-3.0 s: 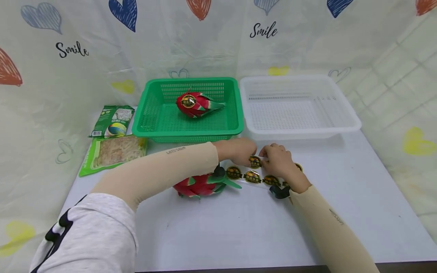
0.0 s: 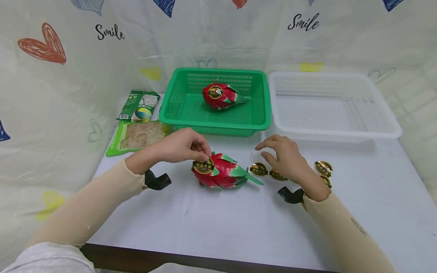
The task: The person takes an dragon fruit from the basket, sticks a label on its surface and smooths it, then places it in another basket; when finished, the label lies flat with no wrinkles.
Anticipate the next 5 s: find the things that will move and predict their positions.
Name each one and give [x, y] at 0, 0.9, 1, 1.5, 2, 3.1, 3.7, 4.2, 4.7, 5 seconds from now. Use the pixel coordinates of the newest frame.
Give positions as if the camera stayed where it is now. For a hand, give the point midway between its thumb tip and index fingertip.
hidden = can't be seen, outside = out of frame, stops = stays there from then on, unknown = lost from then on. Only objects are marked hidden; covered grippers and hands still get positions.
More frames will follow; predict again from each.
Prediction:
red dragon fruit with green tips: [220, 171] [216, 170] [216, 170] [216, 172] [217, 173] [215, 183] [217, 185] [217, 183] [217, 180] [222, 178]
oval black and gold label sticker: [203, 165] [202, 167] [203, 164] [206, 162] [208, 162] [211, 184] [212, 188] [214, 186] [209, 180] [210, 174]
left hand: [214, 160] [212, 160] [214, 157] [217, 157] [219, 159] [217, 179] [218, 176] [220, 183] [222, 181] [224, 179]
right hand: [266, 153] [221, 167] [222, 166] [223, 170] [224, 171] [218, 170] [219, 179] [220, 181] [227, 170] [245, 153]

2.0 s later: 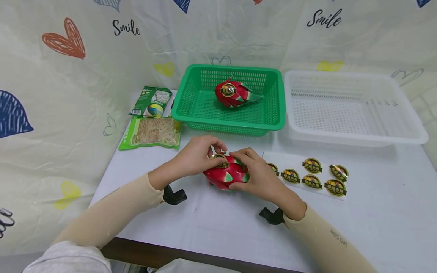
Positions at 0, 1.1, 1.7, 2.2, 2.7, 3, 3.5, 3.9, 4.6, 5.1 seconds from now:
red dragon fruit with green tips: [227, 172] [225, 183] [227, 184] [228, 183] [228, 180] [232, 177] [235, 174] [234, 173] [224, 165] [217, 141]
oval black and gold label sticker: [219, 161] [222, 183] [222, 188] [224, 185] [219, 179] [220, 173] [223, 168] [223, 165] [211, 157] [199, 131]
left hand: [231, 158] [228, 178] [229, 176] [230, 183] [232, 180] [235, 178] [239, 174] [241, 173] [228, 163] [219, 137]
right hand: [235, 171] [229, 169] [230, 179] [231, 180] [238, 169] [257, 153] [272, 131] [272, 127] stops

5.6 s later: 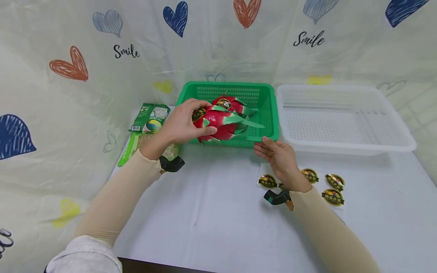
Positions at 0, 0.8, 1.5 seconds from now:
red dragon fruit with green tips: [217, 124] [229, 113] [233, 119]
oval black and gold label sticker: [198, 114] [216, 101] hidden
left hand: [219, 118] [234, 105] [238, 113]

